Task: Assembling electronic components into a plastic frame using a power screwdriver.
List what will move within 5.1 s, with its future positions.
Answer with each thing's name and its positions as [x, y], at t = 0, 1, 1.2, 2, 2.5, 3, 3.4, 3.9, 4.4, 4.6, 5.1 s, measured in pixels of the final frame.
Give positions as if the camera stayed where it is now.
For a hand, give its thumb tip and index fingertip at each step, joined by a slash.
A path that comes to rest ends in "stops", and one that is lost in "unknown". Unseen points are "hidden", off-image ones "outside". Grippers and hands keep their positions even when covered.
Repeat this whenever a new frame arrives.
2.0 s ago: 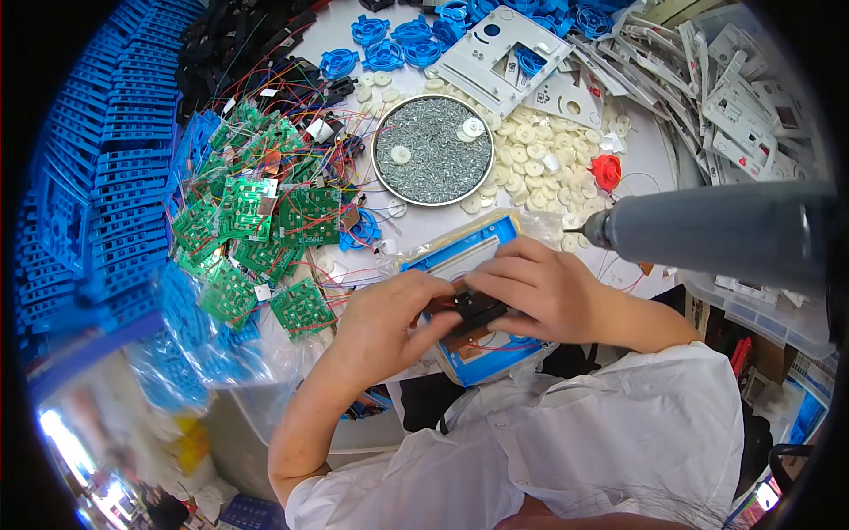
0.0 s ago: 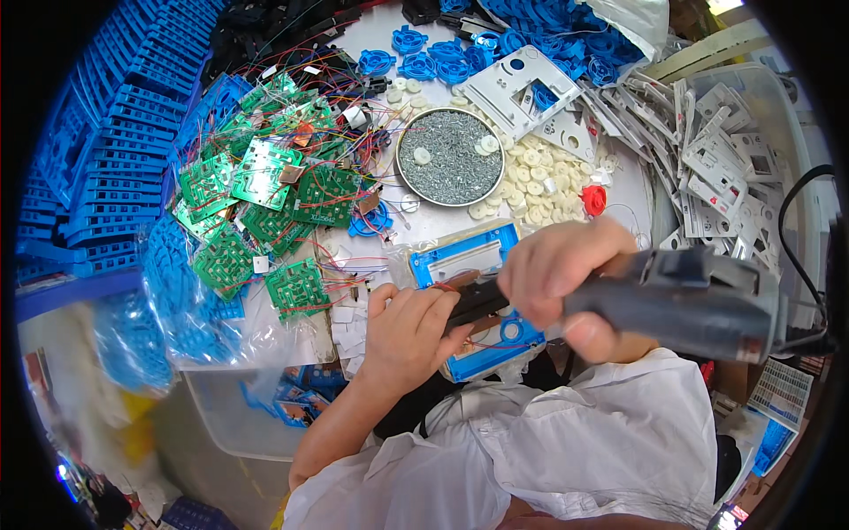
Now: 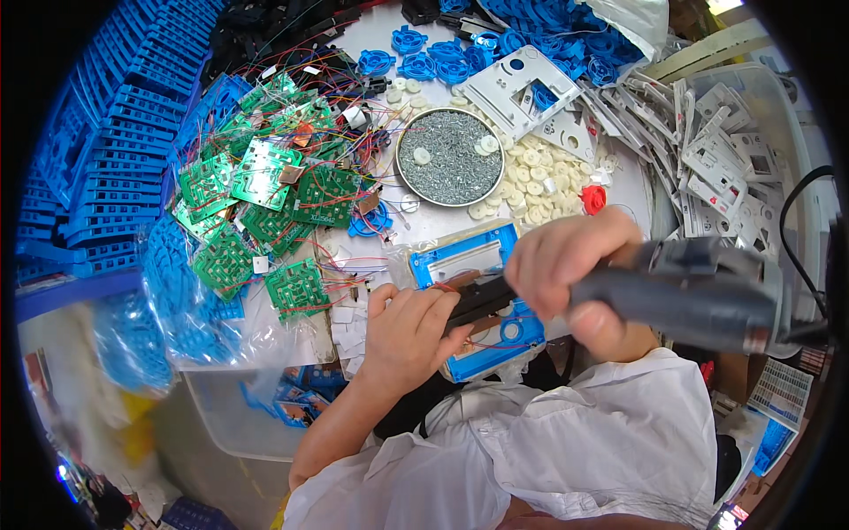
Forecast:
grey power screwdriver: [663, 297] [738, 140] [738, 140] [738, 140] [681, 83] [626, 274] [616, 289] [615, 300] [606, 312] [605, 307] [573, 299]
left hand: [462, 328]/[456, 297] [450, 306]/[454, 297] [451, 304]/[455, 295] [449, 299]/[454, 291] [450, 295]/[459, 288] [452, 296]/[461, 285] [452, 295]/[460, 284] [453, 296]/[461, 284] [461, 323]/[450, 293] [450, 325]/[449, 302] [464, 318]/[457, 294]
right hand: [579, 327]/[571, 252] [489, 329]/[473, 289] [488, 329]/[472, 289] [486, 328]/[477, 280] [636, 100]/[668, 26] [510, 311]/[512, 263] [500, 320]/[499, 285] [499, 324]/[497, 291] [484, 321]/[486, 294] [483, 320]/[484, 298] [464, 314]/[471, 296]

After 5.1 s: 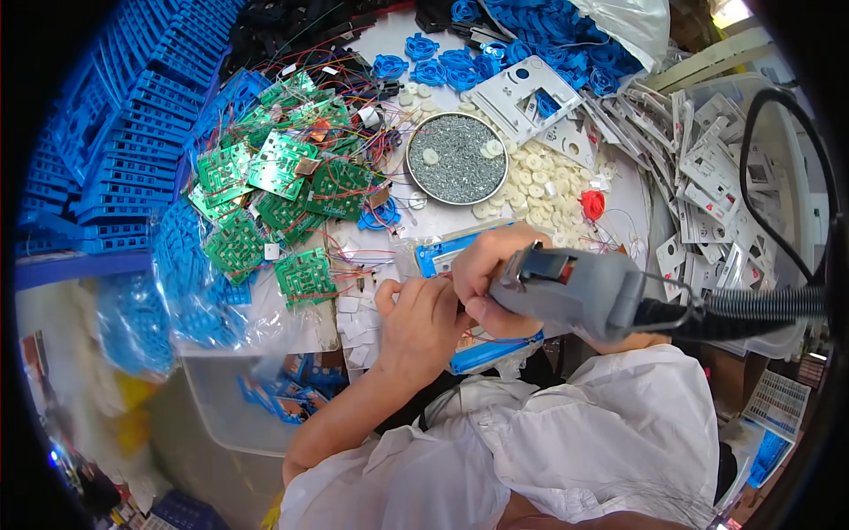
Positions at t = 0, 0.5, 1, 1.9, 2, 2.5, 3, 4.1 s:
grey power screwdriver: [568, 291] [684, 124] [684, 124] [684, 124] [684, 124] [649, 108] [672, 252] [569, 228]
black plastic module: [479, 285] [494, 272] [493, 255] [502, 247] [519, 242] stops
left hand: [464, 313]/[458, 288] [448, 287]/[440, 256] [438, 320]/[446, 291] [442, 259]/[441, 233] [436, 200]/[432, 194] [457, 157]/[446, 157] [499, 276]/[496, 271] [477, 272]/[476, 246]
right hand: [464, 302]/[471, 285] [491, 291]/[485, 239] [483, 280]/[465, 247] [507, 300]/[503, 247] [560, 322]/[558, 270] [619, 125]/[648, 70] [597, 273]/[598, 215] [497, 232]/[515, 217]

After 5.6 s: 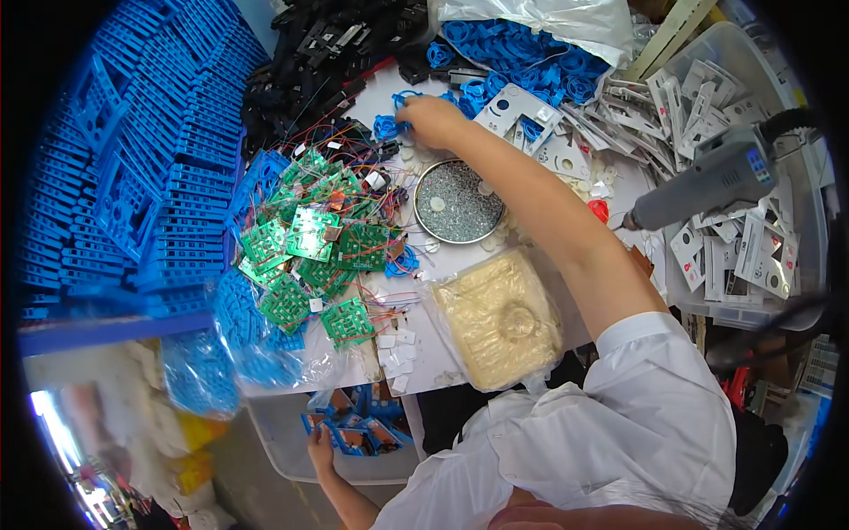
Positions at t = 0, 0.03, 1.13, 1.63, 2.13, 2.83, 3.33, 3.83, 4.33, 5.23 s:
round blue plastic knob: [414, 122] [409, 124] [516, 327] stops
small white gear: hidden hidden hidden hidden hidden [511, 322] [532, 312] hidden hidden hidden
white printed faceplate: hidden hidden hidden hidden hidden hidden hidden [772, 259] [714, 158] [713, 195]
left hand: [323, 431]/[323, 435] [323, 429]/[322, 430] [509, 347]/[509, 330] [509, 359]/[515, 336] [498, 370]/[507, 340] [507, 320]/[510, 338] [499, 346]/[495, 341] [479, 343]/[484, 337] [462, 349]/[467, 343] [222, 189]/[204, 188]
right hand: [406, 132]/[396, 119] [402, 132]/[392, 120] [518, 329]/[518, 319] [519, 315]/[530, 312] [541, 228]/[537, 218] [531, 329]/[527, 315] [544, 310]/[547, 307] [649, 220]/[658, 200] [699, 178]/[723, 174] [732, 202]/[745, 191]

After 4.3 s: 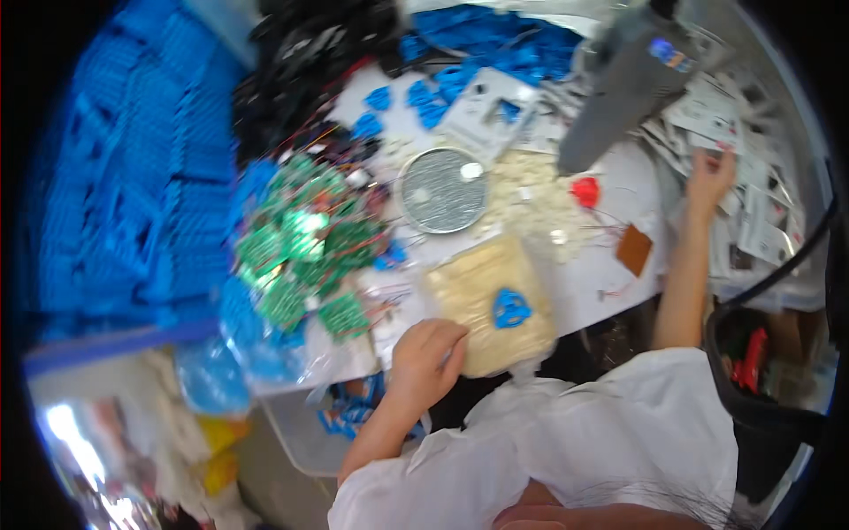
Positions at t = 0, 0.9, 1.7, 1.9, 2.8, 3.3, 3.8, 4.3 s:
white printed faceplate: [710, 122] [711, 161] [654, 305] [643, 309] [541, 301] [490, 318] [462, 312] [457, 323]
blue frame with keypad holes: hidden [233, 192] [433, 308] [445, 296] [381, 291] [458, 298] [448, 293] [443, 302]
left hand: [453, 340]/[456, 334] [218, 206]/[201, 207] [448, 344]/[438, 307] [474, 364]/[470, 315] [342, 328]/[329, 304] [463, 332]/[438, 296] [425, 340]/[414, 308] [427, 358]/[412, 324]
right hand: [695, 145]/[721, 139] [733, 168]/[745, 156] [684, 240]/[679, 248] [667, 249]/[660, 255] [530, 249]/[520, 247] [477, 274]/[461, 251] [506, 327]/[509, 319] [506, 334]/[512, 291]

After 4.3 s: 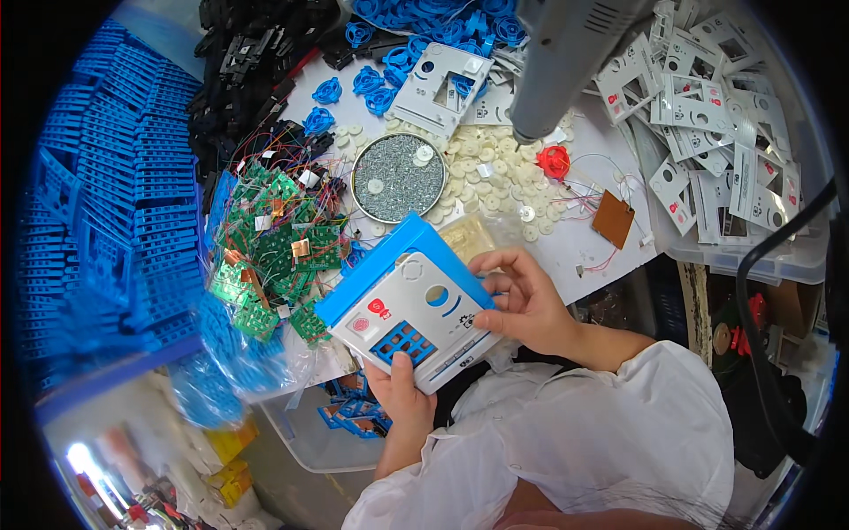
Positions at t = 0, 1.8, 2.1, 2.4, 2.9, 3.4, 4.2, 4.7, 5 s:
white printed faceplate: [417, 318] [428, 316] [430, 317] [446, 286] [451, 267] [457, 261] [464, 256] [443, 246] [435, 239]
blue frame with keypad holes: [406, 294] [422, 296] [428, 285] [452, 327] [457, 318] [467, 304] [474, 285] [455, 282] [445, 276]
left hand: [394, 354]/[380, 319] [398, 354]/[397, 339] [379, 340]/[373, 315] [385, 344]/[405, 313] [410, 365]/[417, 337] [424, 365]/[428, 346] [417, 336]/[417, 327] [434, 350]/[431, 352] [426, 337]/[415, 336]
right hand: [475, 323]/[478, 277] [481, 320]/[460, 275] [491, 319]/[474, 275] [500, 324]/[497, 326] [500, 321]/[501, 327] [510, 313]/[512, 325] [495, 294]/[498, 224] [478, 269]/[478, 214] [466, 259]/[459, 213]

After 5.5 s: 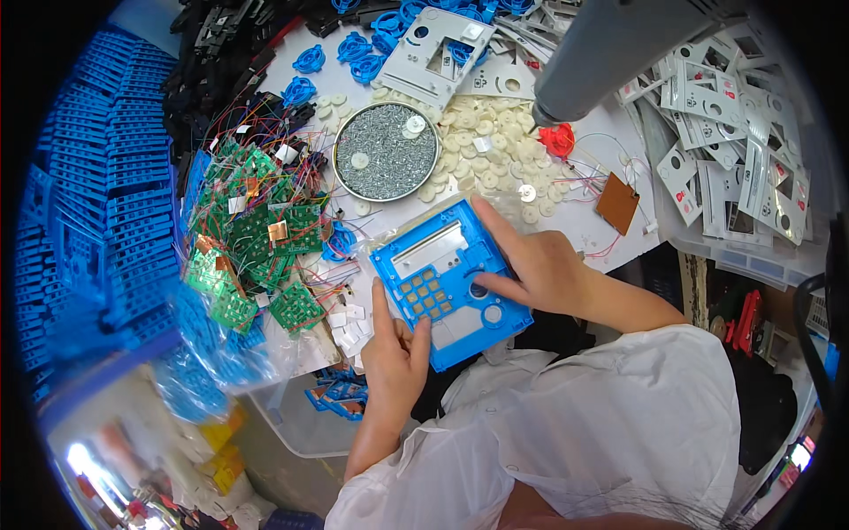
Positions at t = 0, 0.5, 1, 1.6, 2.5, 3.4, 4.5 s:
grey power screwdriver: [608, 50] [608, 50] [608, 50] [608, 50] [608, 50] [608, 50] [570, 51]
small white gear: hidden hidden hidden [473, 243] hidden [470, 285] [486, 283]
left hand: [423, 322]/[374, 282] [421, 323]/[396, 283] [373, 242]/[367, 236] [463, 259]/[456, 260] [457, 321]/[467, 294] [463, 315]/[467, 301] [477, 318]/[481, 280]
right hand: [484, 282]/[481, 197] [484, 280]/[473, 233] [541, 177]/[539, 162] [483, 238]/[479, 228] [477, 290]/[479, 281] [568, 170]/[571, 153] [510, 149]/[580, 3]

